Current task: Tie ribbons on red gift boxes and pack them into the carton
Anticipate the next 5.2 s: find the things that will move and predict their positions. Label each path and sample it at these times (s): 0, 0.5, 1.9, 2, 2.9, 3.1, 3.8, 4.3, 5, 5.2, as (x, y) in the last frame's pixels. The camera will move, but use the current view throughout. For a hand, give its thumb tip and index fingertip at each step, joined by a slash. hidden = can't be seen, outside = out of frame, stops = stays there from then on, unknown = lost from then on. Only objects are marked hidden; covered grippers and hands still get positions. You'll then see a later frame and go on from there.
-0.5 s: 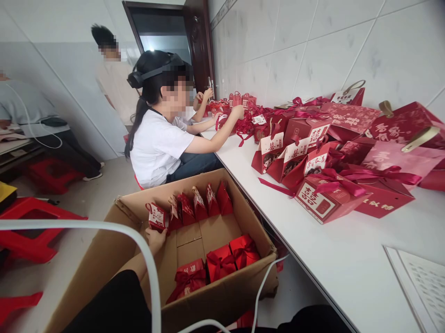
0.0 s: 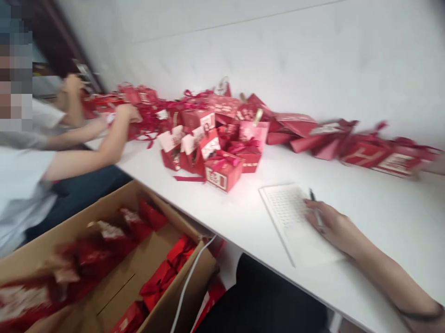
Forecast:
black and clear pen: (316, 211) (317, 207) (343, 211) (344, 210) (390, 214) (360, 215) (352, 208) (352, 208) hidden hidden
red floral gift box with gold handle: (253, 133) (253, 133) (253, 133) (253, 133) (253, 133) (253, 133) (254, 135) (270, 119) (318, 196) (319, 195)
right hand: (308, 215)/(305, 208) (311, 211)/(303, 204) (301, 212)/(317, 223) (301, 213)/(317, 223) (330, 194)/(337, 204) (335, 197)/(333, 197) (314, 206)/(303, 206) (315, 207)/(303, 205) (378, 185)/(373, 181) (345, 180)/(347, 175)

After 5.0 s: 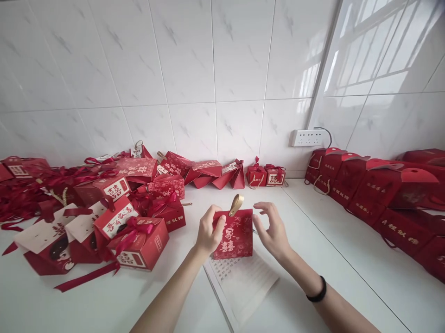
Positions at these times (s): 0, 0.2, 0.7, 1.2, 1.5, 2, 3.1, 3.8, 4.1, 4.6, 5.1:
left hand: (223, 215)/(222, 219) (223, 215)/(222, 219) (232, 208)/(224, 212) (230, 210)/(238, 206) (230, 214)/(238, 205) (230, 214)/(238, 205) (231, 216)/(227, 199) (230, 216)/(225, 200) (233, 216)/(231, 217) stops
right hand: (255, 213)/(253, 209) (237, 216)/(237, 212) (234, 217)/(237, 215) (236, 218)/(237, 213) (238, 216)/(237, 214) (240, 214)/(237, 215) (239, 215)/(240, 215) (240, 216)/(242, 218) stops

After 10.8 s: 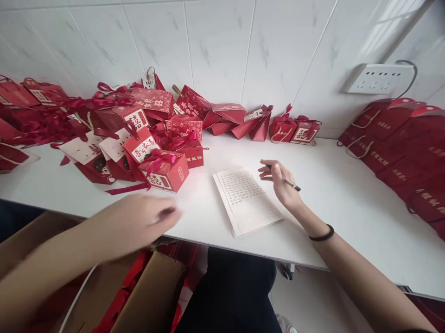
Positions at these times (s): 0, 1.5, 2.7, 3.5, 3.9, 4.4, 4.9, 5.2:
black and clear pen: (284, 179) (277, 186) (269, 186) (261, 186) (261, 186) (261, 186) hidden hidden
red floral gift box with red handle: (228, 114) (228, 114) (228, 114) (221, 113) (223, 111) (253, 136) (248, 180) (249, 180)
left hand: (196, 201)/(182, 210) (248, 197)/(244, 188) (242, 185)/(239, 188) (226, 135)/(222, 121) (222, 106)/(217, 106) (247, 112)/(243, 112) (241, 160)/(236, 157) (255, 151)/(243, 150)
right hand: (271, 165)/(258, 170) (248, 193)/(258, 199) (269, 174)/(261, 168) (270, 171)/(264, 171) (272, 170)/(264, 171) (276, 165)/(268, 166) (275, 155)/(266, 159) (262, 155)/(259, 156)

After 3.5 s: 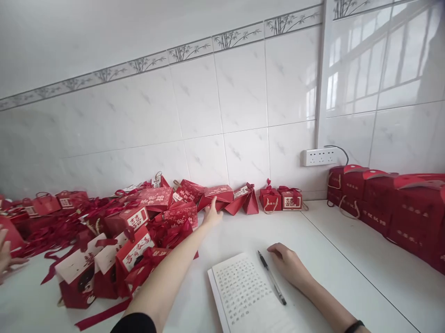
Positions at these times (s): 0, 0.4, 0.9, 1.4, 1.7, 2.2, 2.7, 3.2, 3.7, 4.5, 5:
red floral gift box with red handle: (218, 195) (219, 192) (244, 219) (249, 274) stops
left hand: (224, 216)/(219, 203) (217, 190)/(214, 190) (231, 205)/(229, 205) (235, 251)/(231, 248) (246, 240)/(235, 240) (245, 248)/(251, 245) (244, 250)/(251, 244) stops
right hand: (275, 253)/(269, 253) (277, 251)/(269, 253) (278, 245)/(272, 247) (264, 244)/(258, 247) (253, 244)/(251, 246) (252, 257)/(254, 256) (254, 254)/(252, 253) (255, 251)/(253, 253) (254, 252)/(252, 255) (252, 252)/(257, 252) (252, 253)/(259, 255)

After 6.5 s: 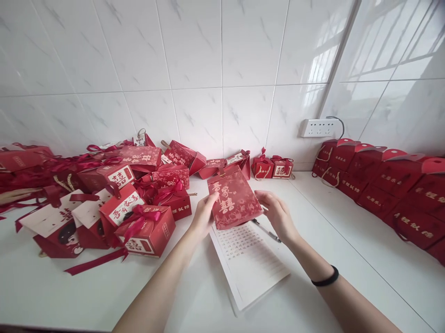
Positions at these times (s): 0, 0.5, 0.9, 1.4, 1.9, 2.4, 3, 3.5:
black and clear pen: (266, 230) (266, 230) (257, 222) (273, 191) (280, 201) (280, 202) (279, 202) (287, 202)
red floral gift box with red handle: (234, 198) (236, 203) (238, 208) (240, 213) (253, 213) (256, 212) (252, 212) (246, 209)
right hand: (266, 193)/(254, 194) (256, 202)/(252, 205) (262, 224)/(262, 226) (267, 197)/(265, 194) (261, 198)/(267, 202) (260, 198)/(260, 202) (260, 195)/(260, 201) (268, 189)/(269, 197)

